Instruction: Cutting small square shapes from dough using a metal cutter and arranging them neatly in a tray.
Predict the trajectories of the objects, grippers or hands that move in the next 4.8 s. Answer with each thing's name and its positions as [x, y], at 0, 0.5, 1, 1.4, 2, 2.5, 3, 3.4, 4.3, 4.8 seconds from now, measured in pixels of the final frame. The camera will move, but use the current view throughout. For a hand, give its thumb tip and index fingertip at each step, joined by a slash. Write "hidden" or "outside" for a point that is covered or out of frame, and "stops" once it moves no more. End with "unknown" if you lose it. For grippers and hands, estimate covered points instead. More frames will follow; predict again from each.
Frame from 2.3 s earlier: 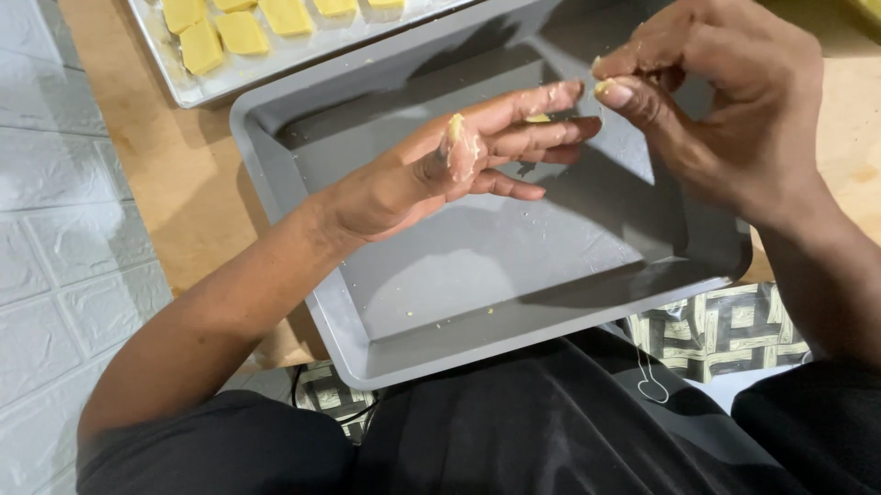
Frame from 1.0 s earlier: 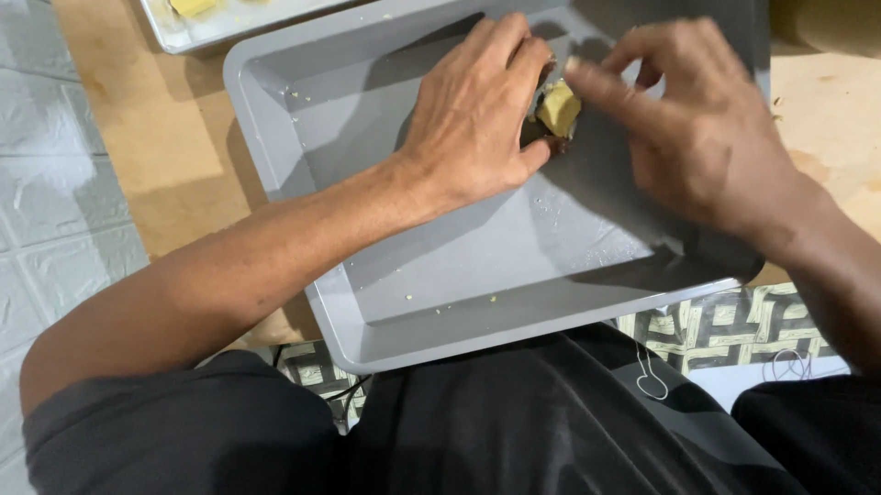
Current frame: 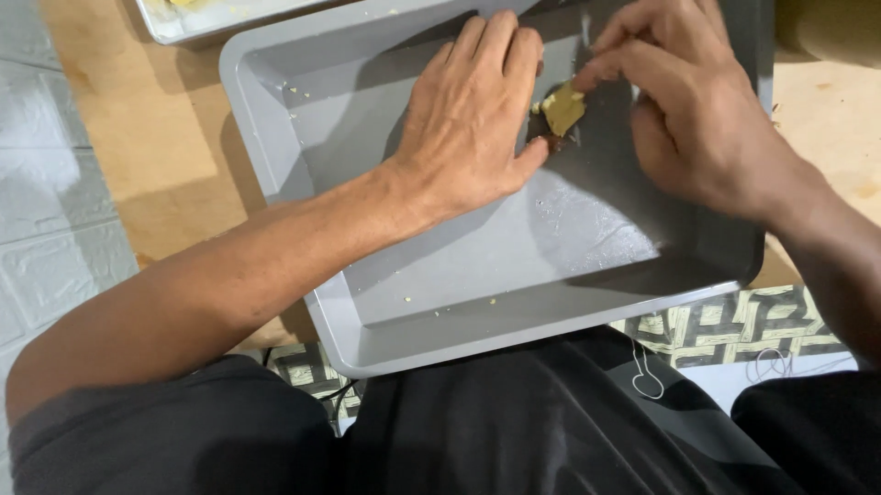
small yellow dough piece: [563, 109] [565, 109] [574, 118] [580, 117] [560, 111] [557, 106] [554, 109] [553, 110] [554, 109] [557, 104]
left hand: [542, 140]/[526, 64] [521, 97]/[500, 123] [560, 91]/[556, 96] [542, 89]/[583, 65] [551, 138]/[545, 79] [546, 171]/[551, 60] [530, 134]/[554, 79] [534, 131]/[545, 84] [532, 130]/[531, 85] [520, 137]/[529, 89]
right hand: [670, 87]/[583, 77] [664, 87]/[587, 69] [659, 100]/[590, 61] [696, 106]/[632, 77] [660, 137]/[594, 123] [633, 164]/[577, 160] [568, 177]/[569, 166] [586, 111]/[573, 111] [625, 120]/[575, 104] [600, 124]/[542, 115]

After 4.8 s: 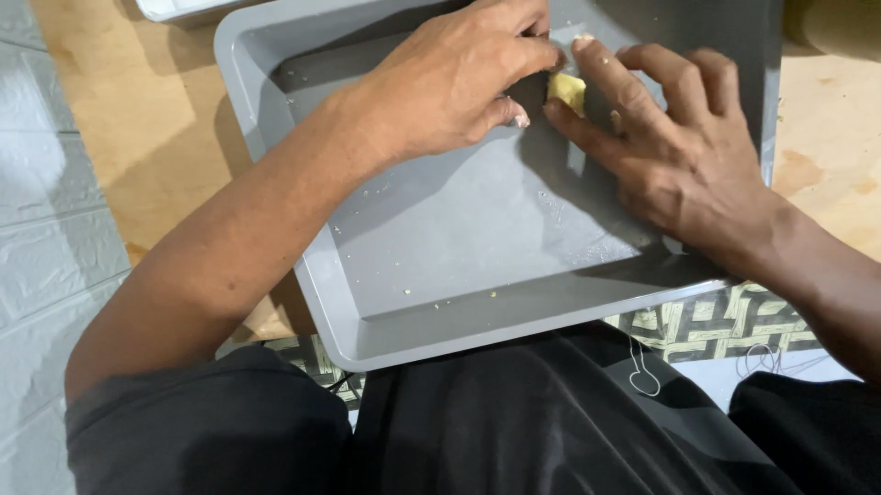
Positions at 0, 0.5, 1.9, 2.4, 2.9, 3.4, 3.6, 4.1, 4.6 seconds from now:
left hand: [525, 128]/[536, 79] [528, 130]/[541, 61] [555, 124]/[557, 40] [556, 120]/[549, 72] [551, 125]/[553, 67] [564, 88]/[559, 73] [557, 88]/[584, 66] [547, 88]/[568, 85] [547, 121]/[565, 73]
right hand: [607, 115]/[549, 105] [575, 148]/[550, 82] [569, 173]/[560, 77] [569, 188]/[551, 96] [593, 194]/[581, 100] [572, 192]/[558, 124] [576, 197]/[567, 111] [601, 190]/[575, 114] [580, 192]/[567, 116]

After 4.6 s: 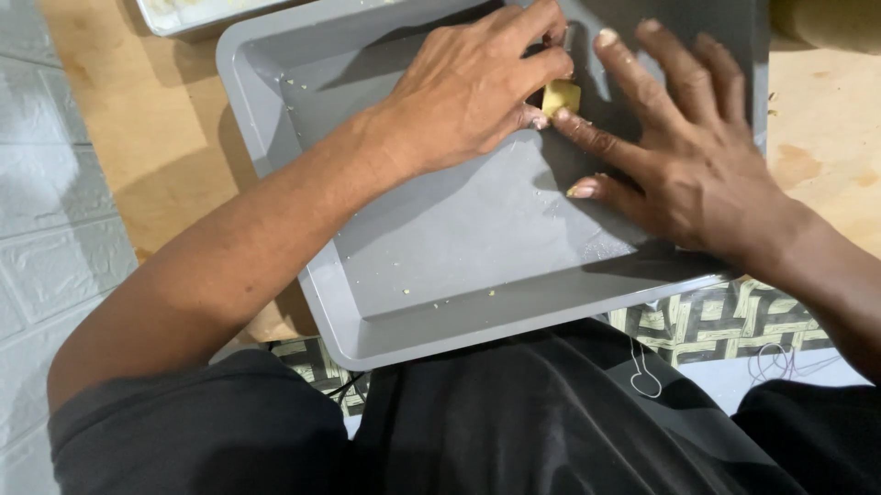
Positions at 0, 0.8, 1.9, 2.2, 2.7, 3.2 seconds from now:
left hand: [540, 120]/[554, 72] [536, 140]/[551, 54] [552, 133]/[558, 53] [561, 128]/[552, 76] [560, 129]/[546, 71] [557, 131]/[541, 59]
right hand: [572, 188]/[557, 114] [567, 182]/[549, 107] [621, 129]/[595, 69] [620, 135]/[585, 92] [581, 184]/[569, 101] [566, 181]/[568, 77]

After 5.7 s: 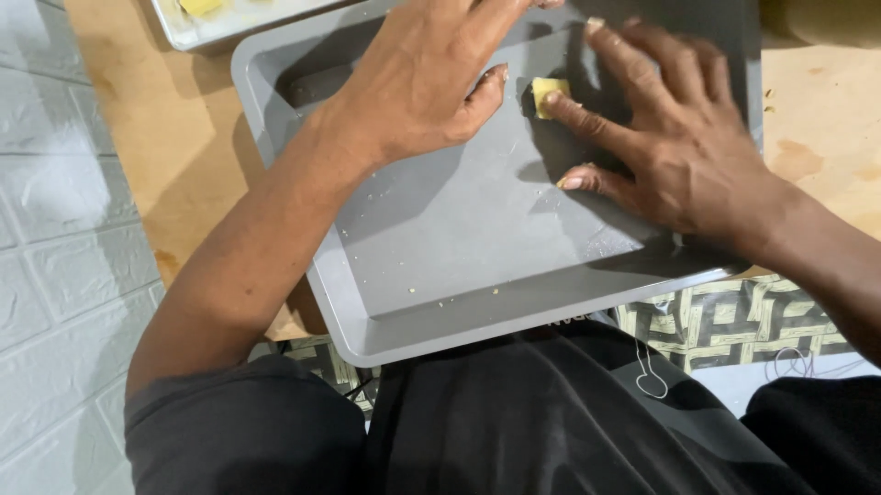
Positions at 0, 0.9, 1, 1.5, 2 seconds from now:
right hand: [571, 182]/[548, 94] [562, 185]/[544, 98] [557, 187]/[542, 95] [583, 191]/[570, 97] [636, 162]/[660, 105]

